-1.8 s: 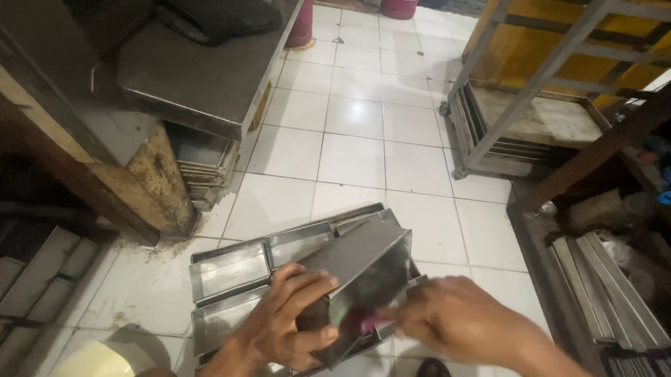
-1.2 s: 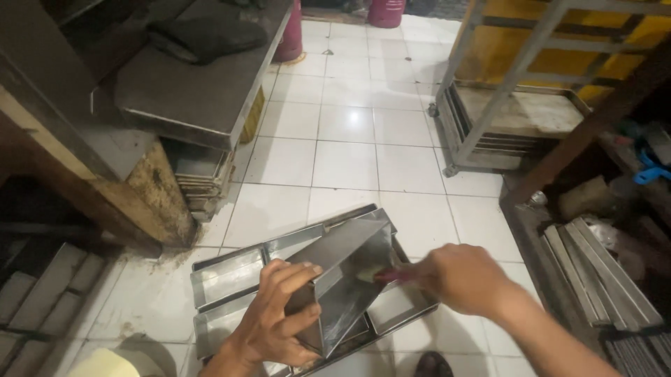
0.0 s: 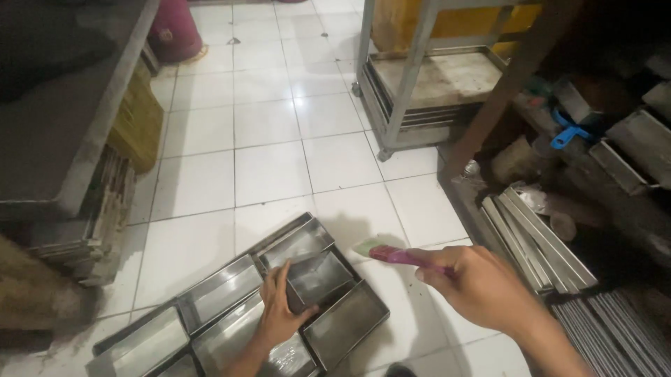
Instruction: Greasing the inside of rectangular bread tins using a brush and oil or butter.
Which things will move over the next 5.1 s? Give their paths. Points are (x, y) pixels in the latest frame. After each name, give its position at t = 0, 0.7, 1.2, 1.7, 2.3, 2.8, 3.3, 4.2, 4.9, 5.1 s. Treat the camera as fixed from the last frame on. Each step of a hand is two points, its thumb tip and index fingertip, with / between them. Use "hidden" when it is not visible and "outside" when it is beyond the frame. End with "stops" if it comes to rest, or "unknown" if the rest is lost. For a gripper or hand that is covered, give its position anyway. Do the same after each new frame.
pink-handled pastry brush: (396, 256) (394, 234) (404, 239) (369, 228) (323, 231) (333, 244) (325, 234) (351, 247) (319, 272) (327, 270)
rectangular metal bread tin: (297, 244) (298, 246) (306, 234) (305, 234) (274, 274) (282, 278) (288, 270) (282, 271) (288, 274) (289, 275)
left hand: (316, 309)/(288, 260) (286, 286)/(269, 251) (305, 269)/(275, 218) (309, 268)/(274, 205) (289, 327)/(230, 273) (295, 333)/(264, 289) (308, 316)/(277, 291) (311, 318)/(268, 265) (308, 323)/(282, 283) (305, 323)/(273, 272)
right hand: (424, 275)/(412, 263) (422, 255)/(411, 245) (428, 260)/(426, 251) (393, 243)/(384, 240) (347, 252)/(322, 261) (354, 261)/(361, 266) (333, 246)/(339, 258) (372, 254)/(369, 248) (336, 283)/(340, 294) (342, 278)/(336, 283)

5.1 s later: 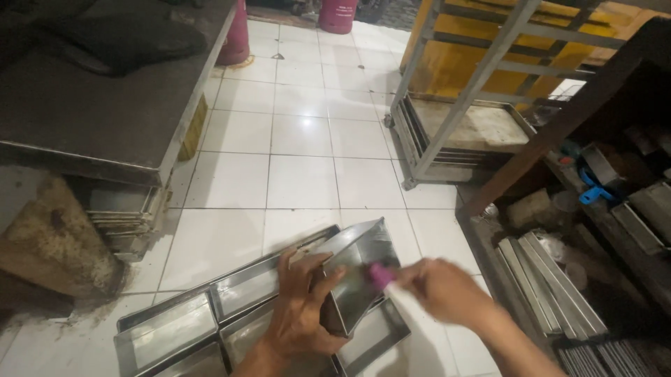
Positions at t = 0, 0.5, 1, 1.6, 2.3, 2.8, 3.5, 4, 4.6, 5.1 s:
pink-handled pastry brush: (382, 275) (382, 274) (415, 272) (399, 297) (416, 302) (424, 312) (386, 292) (366, 331) (379, 292) (405, 300)
rectangular metal bread tin: (354, 274) (370, 300) (371, 301) (373, 310) (377, 328) (383, 335) (372, 348) (372, 350) (389, 342) (371, 304)
left hand: (354, 324)/(343, 268) (355, 334)/(322, 237) (356, 330)/(321, 236) (360, 335)/(325, 242) (354, 340)/(327, 244) (352, 340)/(331, 242) (323, 323)/(351, 262) (337, 325)/(364, 263) (355, 365)/(347, 249) (353, 347)/(356, 326)
right hand: (398, 285)/(388, 289) (406, 279)/(386, 269) (433, 274)/(417, 268) (410, 288)/(406, 294) (435, 300)/(429, 300) (444, 308)/(437, 309) (424, 313)/(405, 302) (401, 330)/(387, 327) (412, 305)/(389, 291) (427, 300)/(415, 303)

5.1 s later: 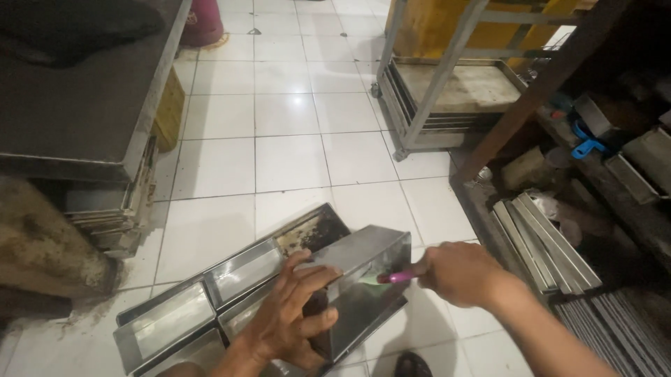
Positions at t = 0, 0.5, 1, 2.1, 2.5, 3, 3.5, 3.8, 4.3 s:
pink-handled pastry brush: (395, 278) (415, 304) (388, 297) (405, 241) (426, 236) (450, 239) (451, 237) (444, 244) (366, 268)
rectangular metal bread tin: (359, 285) (363, 279) (368, 272) (354, 278) (319, 231) (318, 223) (323, 228) (330, 229) (330, 229)
left hand: (344, 328)/(340, 311) (347, 346)/(345, 305) (359, 331)/(359, 324) (358, 326)/(346, 262) (330, 262)/(309, 196) (326, 245)/(297, 201) (323, 244)/(291, 209) (316, 214)/(292, 183) (329, 280)/(308, 221)
right hand: (417, 277)/(406, 280) (440, 309)/(408, 307) (419, 318)/(405, 317) (427, 252)/(416, 237) (452, 256)/(446, 243) (479, 267)/(470, 251) (479, 262)/(467, 242) (471, 264)/(460, 247) (395, 285)/(384, 282)

